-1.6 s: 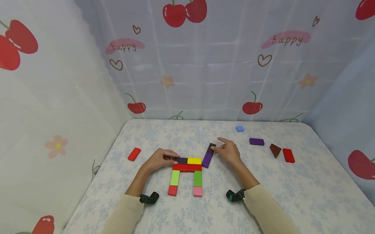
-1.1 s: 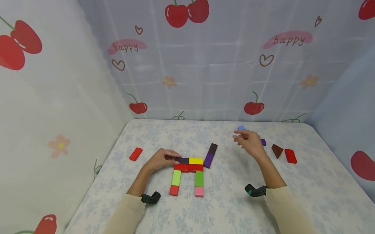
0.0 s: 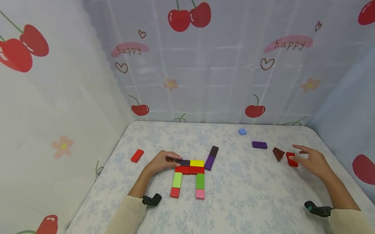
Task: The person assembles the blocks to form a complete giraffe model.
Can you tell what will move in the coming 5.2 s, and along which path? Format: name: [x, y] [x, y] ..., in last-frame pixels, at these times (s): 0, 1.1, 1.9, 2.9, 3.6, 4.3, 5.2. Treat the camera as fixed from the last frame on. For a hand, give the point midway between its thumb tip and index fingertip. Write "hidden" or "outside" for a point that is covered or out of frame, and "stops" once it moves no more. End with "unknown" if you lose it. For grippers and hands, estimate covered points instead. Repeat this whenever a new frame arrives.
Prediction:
red rectangular block: [292, 159] [295, 156] [260, 154] [237, 162] [233, 157] [227, 144] [219, 141]
right hand: [293, 152] [295, 157] [261, 155] [240, 159] [237, 155] [231, 142] [224, 140]

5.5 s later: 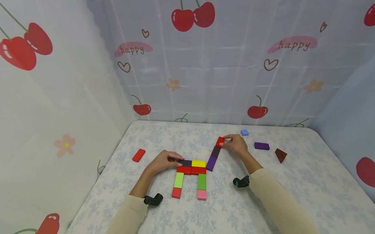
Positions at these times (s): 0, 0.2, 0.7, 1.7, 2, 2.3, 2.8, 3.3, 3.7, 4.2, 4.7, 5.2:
purple rectangular block: [262, 146] [262, 146] [262, 146] [261, 146] [261, 146] [257, 147] [252, 148] [238, 143] [234, 141] [233, 141] [229, 136] [225, 134]
right hand: [224, 141] [224, 142] [223, 141] [249, 141] [263, 148] [260, 151] [253, 148] [239, 144] [235, 142] [237, 140] [232, 135] [229, 133]

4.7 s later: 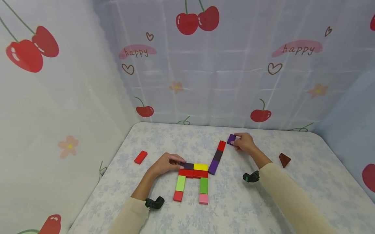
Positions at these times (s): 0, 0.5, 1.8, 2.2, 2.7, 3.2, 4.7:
small light blue block: [247, 136] [247, 136] [247, 136] [247, 136] [245, 135] [239, 134] [227, 131]
right hand: [235, 138] [231, 136] [233, 132] [249, 134] [249, 136] [243, 133] [233, 133]

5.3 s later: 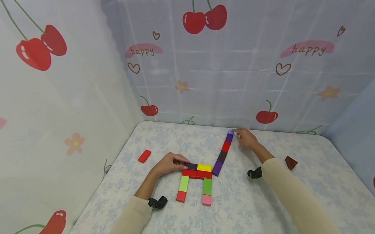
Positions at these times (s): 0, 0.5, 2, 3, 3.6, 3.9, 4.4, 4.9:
brown triangular block: [291, 162] [291, 162] [289, 163] [279, 155] [261, 140] [253, 137] [246, 138] [246, 138]
right hand: [238, 134] [250, 139] [292, 162] [284, 156] [265, 141] [257, 138] [249, 138] [252, 138]

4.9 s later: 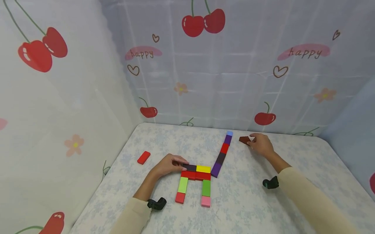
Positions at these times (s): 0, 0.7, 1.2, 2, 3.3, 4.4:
brown triangular block: [244, 140] [240, 136] stops
right hand: [251, 140] [246, 138] [245, 139] [245, 139] [245, 142] [237, 158]

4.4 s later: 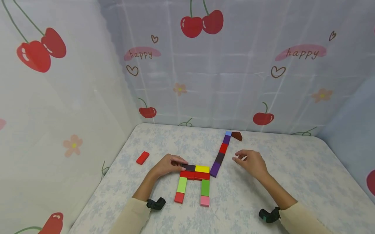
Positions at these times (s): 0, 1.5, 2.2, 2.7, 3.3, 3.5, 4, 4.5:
red rectangular block: [142, 158] [142, 158] [142, 158] [142, 158] [145, 157] [150, 159] [163, 162] [169, 166]
left hand: [188, 167] [188, 167] [184, 161] [158, 148] [147, 156] [152, 158] [165, 162] [171, 166]
right hand: [236, 158] [217, 171] stops

